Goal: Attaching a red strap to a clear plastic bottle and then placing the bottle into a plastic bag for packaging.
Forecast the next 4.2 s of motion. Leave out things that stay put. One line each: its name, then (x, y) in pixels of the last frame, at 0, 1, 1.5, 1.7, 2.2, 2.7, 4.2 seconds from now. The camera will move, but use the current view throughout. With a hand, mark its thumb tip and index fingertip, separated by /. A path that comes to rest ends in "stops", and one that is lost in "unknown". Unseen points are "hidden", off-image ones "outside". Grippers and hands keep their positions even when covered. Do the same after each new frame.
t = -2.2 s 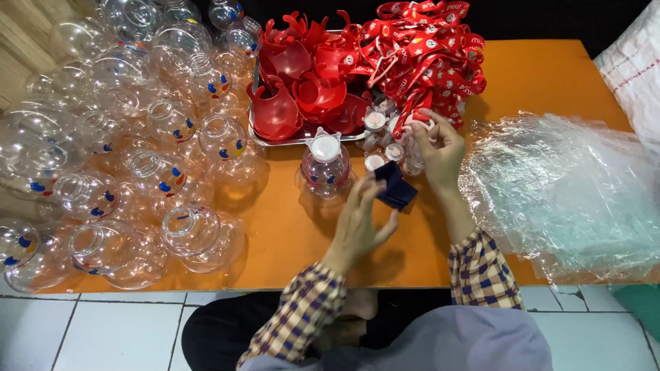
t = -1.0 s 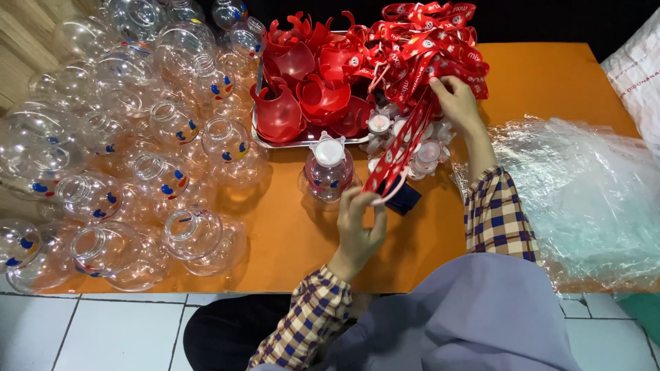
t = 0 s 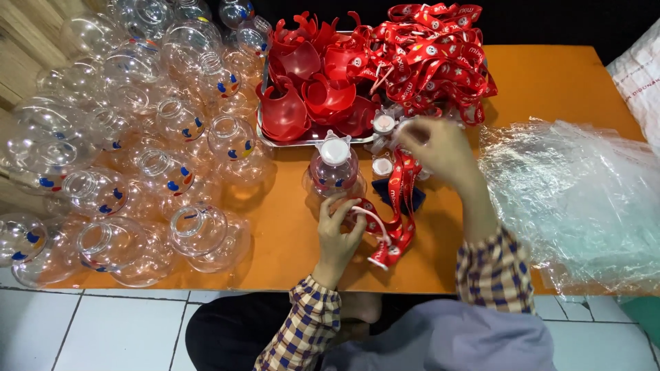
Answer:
red printed strap with pink ring: (398, 211) (393, 206) (385, 191) (376, 195) (377, 228) (355, 237) (356, 228)
left hand: (358, 214)/(358, 202) (369, 224)/(373, 222) (339, 210)/(338, 193) (296, 205)/(290, 186) (285, 225)/(286, 209) (285, 240)/(284, 227) (298, 243)/(301, 222)
right hand: (393, 141)/(398, 137) (398, 211)/(406, 232) (419, 202)/(440, 165) (467, 177)/(463, 160) (475, 208)/(470, 196) (424, 231)/(410, 228) (408, 222)/(410, 211)

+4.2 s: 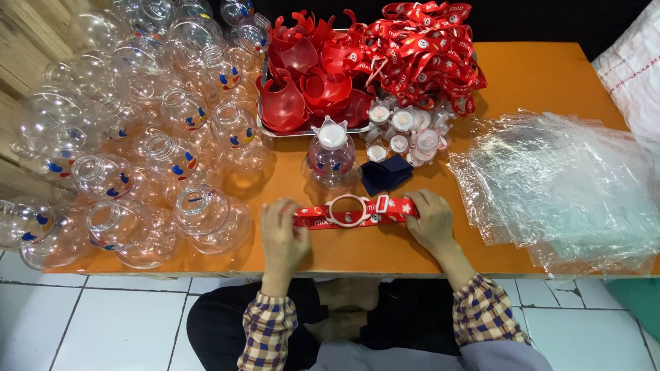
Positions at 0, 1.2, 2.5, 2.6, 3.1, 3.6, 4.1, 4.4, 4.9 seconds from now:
red printed strap with pink ring: (353, 213) (350, 215) (361, 216) (362, 216) (367, 223) (377, 237) (371, 223) (376, 224) (370, 216)
clear bottle with white cap: (332, 160) (332, 160) (332, 160) (332, 160) (332, 160) (338, 176) (353, 180) stops
left hand: (297, 227)/(300, 206) (395, 230)/(396, 210) (386, 234)/(385, 201) (385, 239)/(385, 205) (344, 184)/(303, 134) (356, 199)/(323, 157) (321, 187)/(319, 153) (365, 180)/(372, 182) (340, 149)/(330, 167)
right hand: (403, 207)/(405, 198) (402, 216)/(401, 213) (376, 228)/(378, 207) (380, 227)/(380, 210) (388, 223)/(382, 210) (389, 226)/(385, 226) (391, 180)/(381, 180) (383, 166)/(373, 164) (387, 161)/(389, 148)

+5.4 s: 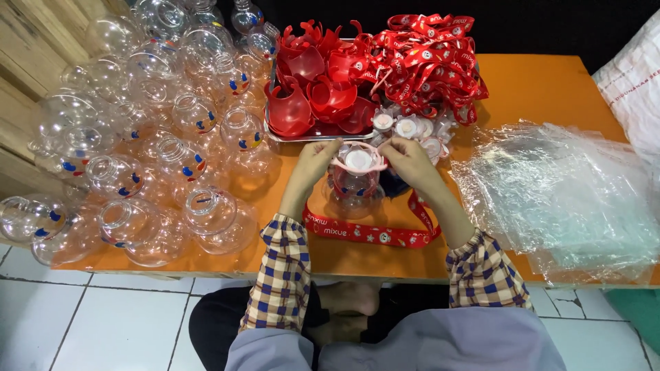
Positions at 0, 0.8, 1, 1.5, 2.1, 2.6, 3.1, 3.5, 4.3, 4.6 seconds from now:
left hand: (341, 144)/(337, 161) (343, 159)/(337, 159) (344, 156)/(340, 157) (343, 151)/(341, 160) (339, 154)/(339, 166) (335, 162)/(338, 173) (332, 169)/(332, 182) (332, 174)/(331, 185) (323, 163)/(325, 166) (344, 200)/(338, 175)
right hand: (382, 150)/(376, 158) (373, 159)/(375, 163) (373, 156)/(373, 154) (374, 147)/(366, 157) (368, 149)/(372, 158) (369, 154)/(369, 159) (376, 165)/(377, 172) (373, 163)/(373, 171) (387, 148)/(391, 164) (388, 187)/(385, 167)

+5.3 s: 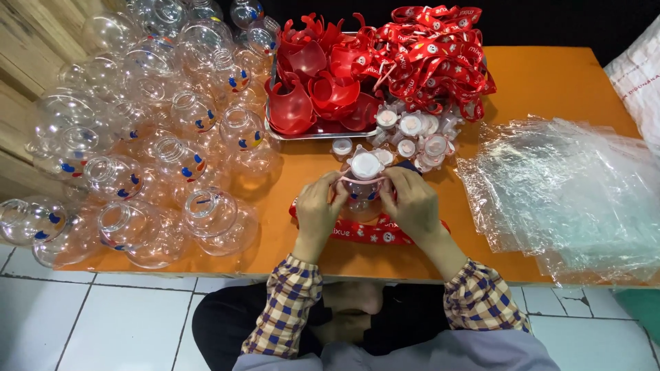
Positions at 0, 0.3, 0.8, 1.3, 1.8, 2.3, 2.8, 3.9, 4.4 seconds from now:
left hand: (339, 182)/(341, 177) (377, 214)/(340, 154) (374, 206)/(353, 155) (369, 207)/(356, 155) (373, 206)/(352, 151) (336, 188)/(343, 176) (338, 196)/(336, 195) (348, 207)/(351, 206) (350, 207)/(343, 195)
right hand: (386, 179)/(383, 174) (386, 184)/(389, 174) (379, 183)/(387, 178) (377, 216)/(384, 215) (370, 188)/(390, 147) (350, 185)/(359, 158) (352, 185)/(359, 155) (353, 182)/(362, 151) (361, 179)/(369, 151)

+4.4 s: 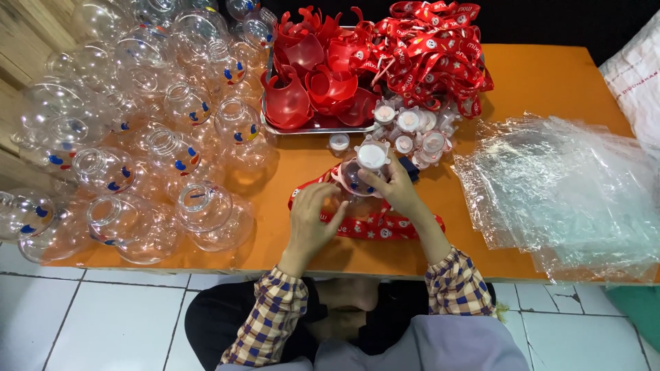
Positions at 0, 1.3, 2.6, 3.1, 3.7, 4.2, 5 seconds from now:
clear bottle with white cap: (364, 179) (356, 183) (356, 183) (356, 184) (359, 181) (358, 183) (349, 181)
left hand: (347, 203)/(340, 191) (331, 201)/(328, 172) (319, 179)/(321, 179) (327, 172)/(315, 184) (379, 216)/(340, 141) (380, 204)/(345, 152) (372, 203)/(335, 155)
right hand: (358, 174)/(366, 146) (348, 181)/(358, 149) (347, 182)/(356, 147) (347, 181)/(352, 147) (371, 171)/(358, 133) (383, 186)/(378, 195) (383, 189)/(392, 204)

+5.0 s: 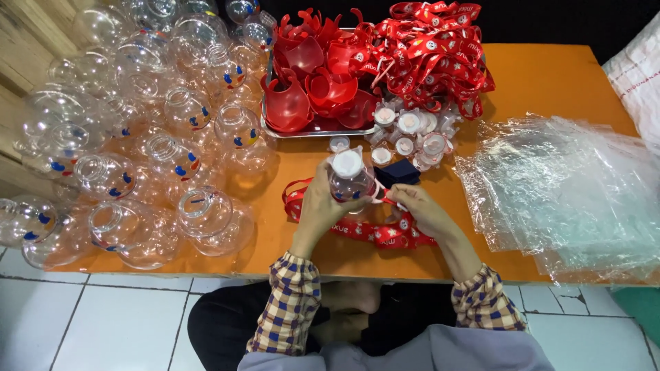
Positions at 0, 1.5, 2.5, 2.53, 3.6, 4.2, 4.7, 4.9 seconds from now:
left hand: (373, 206)/(336, 158) (380, 205)/(349, 161) (370, 218)/(343, 161) (370, 218)/(344, 161) (370, 216)/(345, 163) (369, 219)/(343, 167) (367, 218)/(338, 167) (363, 217)/(330, 165)
right hand: (384, 192)/(393, 207) (384, 174)/(382, 180) (364, 212)/(369, 168) (364, 212)/(370, 168) (372, 213)/(377, 175) (379, 198)/(378, 169) (382, 196)/(383, 168) (386, 202)/(393, 174)

